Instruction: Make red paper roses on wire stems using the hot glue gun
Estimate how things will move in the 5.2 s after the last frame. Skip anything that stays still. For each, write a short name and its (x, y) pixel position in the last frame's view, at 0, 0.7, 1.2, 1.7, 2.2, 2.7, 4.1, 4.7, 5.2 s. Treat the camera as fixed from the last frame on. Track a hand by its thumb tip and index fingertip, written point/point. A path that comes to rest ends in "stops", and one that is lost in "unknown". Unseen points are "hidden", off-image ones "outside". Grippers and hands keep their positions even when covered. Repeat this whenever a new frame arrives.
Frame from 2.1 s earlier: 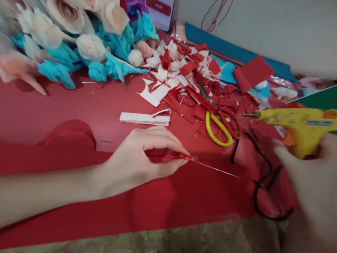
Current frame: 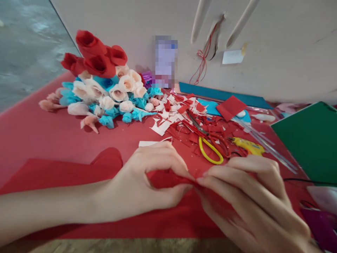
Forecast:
red paper rosebud on wire stem: (194, 183) (194, 188) (194, 192) (193, 193) (192, 193) (191, 193) (192, 197) (192, 199) (192, 200)
left hand: (188, 183)/(191, 184) (186, 181)/(197, 186) (187, 188)/(197, 191) (185, 194)/(193, 195) (186, 193)/(187, 194) (188, 196)/(186, 194) (188, 199)/(189, 199) (186, 199)/(187, 201) (187, 199)/(186, 202)
right hand: (205, 187)/(204, 183) (199, 182)/(196, 191) (197, 190)/(198, 198) (197, 196)/(200, 205) (193, 195)/(193, 206) (192, 201)/(194, 207) (190, 198)/(191, 215) (190, 197)/(191, 217) (190, 192)/(190, 214)

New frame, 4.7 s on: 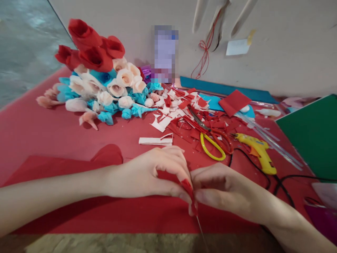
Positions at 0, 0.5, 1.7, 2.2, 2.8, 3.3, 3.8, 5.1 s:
red paper rosebud on wire stem: (193, 197) (193, 198) (193, 189) (194, 184) (194, 180) (194, 177) stops
left hand: (187, 196)/(188, 199) (188, 197)/(187, 200) (189, 192)/(188, 190) (189, 188)/(189, 186) (192, 183)/(185, 183) (191, 173)/(186, 173) (190, 173)/(187, 172) (191, 175)/(190, 173)
right hand: (191, 196)/(192, 215) (191, 190)/(191, 213) (203, 198)/(204, 199) (207, 191)/(201, 185) (201, 189)/(201, 190) (225, 164)/(224, 170) (217, 165)/(218, 173) (209, 169)/(206, 173)

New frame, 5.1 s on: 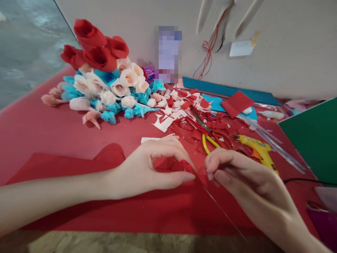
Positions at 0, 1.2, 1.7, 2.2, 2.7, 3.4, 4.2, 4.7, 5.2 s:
red paper rosebud on wire stem: (198, 178) (191, 185) (192, 186) (191, 187) (191, 186) (192, 171) (190, 171) (196, 177) (197, 180)
left hand: (194, 177)/(194, 175) (191, 185)/(190, 185) (190, 186)/(189, 186) (191, 188)/(190, 187) (190, 186)/(190, 186) (190, 168)/(192, 168) (191, 175)/(188, 172) (194, 180)/(194, 175) (194, 181)/(196, 178)
right hand: (213, 171)/(210, 174) (214, 143)/(218, 154) (209, 142)/(204, 137) (213, 140)/(209, 140) (209, 144)/(209, 136) (211, 139)/(210, 127) (197, 168)/(194, 167) (194, 183)/(197, 177) (196, 185)/(196, 182)

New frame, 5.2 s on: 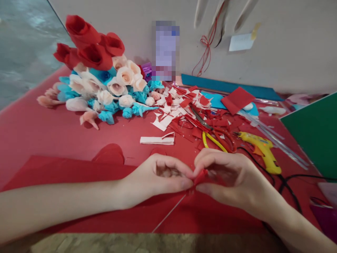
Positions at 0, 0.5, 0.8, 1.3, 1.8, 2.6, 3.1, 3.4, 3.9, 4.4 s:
red paper rosebud on wire stem: (197, 180) (197, 178) (196, 177) (195, 174) (193, 173) stops
left hand: (194, 181)/(196, 178) (193, 181)/(194, 177) (194, 180)/(193, 176) (192, 177)/(192, 173) (191, 173)/(192, 172) (191, 178)/(194, 176) (193, 173)/(193, 171) stops
right hand: (196, 184)/(197, 182) (196, 181)/(197, 180) (197, 179)/(197, 178) (196, 176)/(194, 173) (206, 169)/(199, 171) (204, 173)/(199, 176) (207, 169)/(202, 175) (201, 170)/(197, 174) (212, 166)/(208, 173) (201, 169)/(197, 171)

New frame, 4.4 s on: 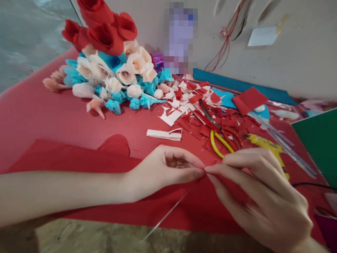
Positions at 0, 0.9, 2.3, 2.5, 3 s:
red paper rosebud on wire stem: (205, 171) (204, 168) (201, 176) stops
left hand: (205, 172)/(207, 170) (203, 169)/(204, 166) (203, 179)/(201, 175) (197, 177)/(200, 174) (199, 178)/(198, 176)
right hand: (216, 170)/(212, 171) (241, 152)/(235, 157) (217, 148)/(212, 137) (206, 176)/(201, 185) (204, 184)/(200, 195)

